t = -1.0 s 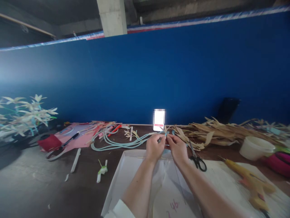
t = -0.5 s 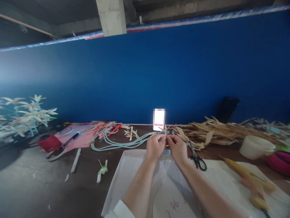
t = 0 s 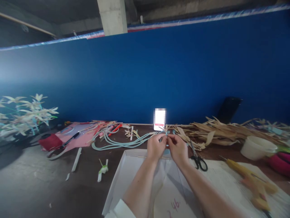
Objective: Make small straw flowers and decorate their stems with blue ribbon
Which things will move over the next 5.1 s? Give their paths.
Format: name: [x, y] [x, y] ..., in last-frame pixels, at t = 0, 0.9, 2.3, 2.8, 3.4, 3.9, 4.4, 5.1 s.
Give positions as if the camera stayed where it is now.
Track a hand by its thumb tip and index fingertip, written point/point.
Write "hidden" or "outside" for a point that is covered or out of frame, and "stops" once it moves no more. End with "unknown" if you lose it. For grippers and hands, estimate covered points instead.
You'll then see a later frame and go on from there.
left hand: [165, 136]/[168, 135] [164, 134]/[164, 135] [166, 136]/[168, 136] [163, 133]/[163, 135] [162, 133]/[162, 134] [163, 134]/[164, 134] stops

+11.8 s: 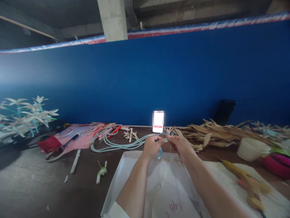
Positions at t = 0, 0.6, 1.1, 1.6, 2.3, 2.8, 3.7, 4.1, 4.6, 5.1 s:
light blue ribbon strip: [161, 151] [161, 151] [160, 152] [160, 152] [161, 153] [161, 153] [161, 156] [162, 156] [170, 149] [168, 148]
left hand: [164, 139]/[164, 142] [165, 140]/[165, 143] [165, 140]/[165, 143] [165, 140]/[166, 143] [165, 141]/[166, 144] [167, 142]/[166, 144] [164, 145]/[166, 147] [164, 148]/[166, 146] [169, 146]/[166, 148] [167, 144]/[165, 145]

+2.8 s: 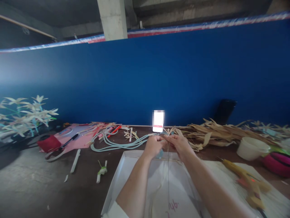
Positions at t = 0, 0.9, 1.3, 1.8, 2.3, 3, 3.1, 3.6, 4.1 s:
light blue ribbon strip: [161, 152] [162, 155] [162, 155] [170, 149] [168, 147] [169, 146] stops
left hand: [168, 141]/[166, 144] [165, 145]/[166, 147] [165, 148]/[166, 146] [169, 145]/[167, 147] [168, 143]/[165, 145] [164, 140]/[165, 144] stops

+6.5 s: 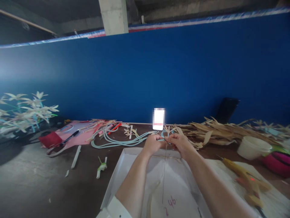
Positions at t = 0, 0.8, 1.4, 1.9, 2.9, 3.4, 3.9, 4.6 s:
light blue ribbon strip: [163, 139] [162, 137] [164, 139] [167, 142] [165, 141] [165, 143] [168, 144] [168, 144]
left hand: [167, 142]/[165, 142] [166, 139]/[164, 141] [162, 137]/[164, 140] stops

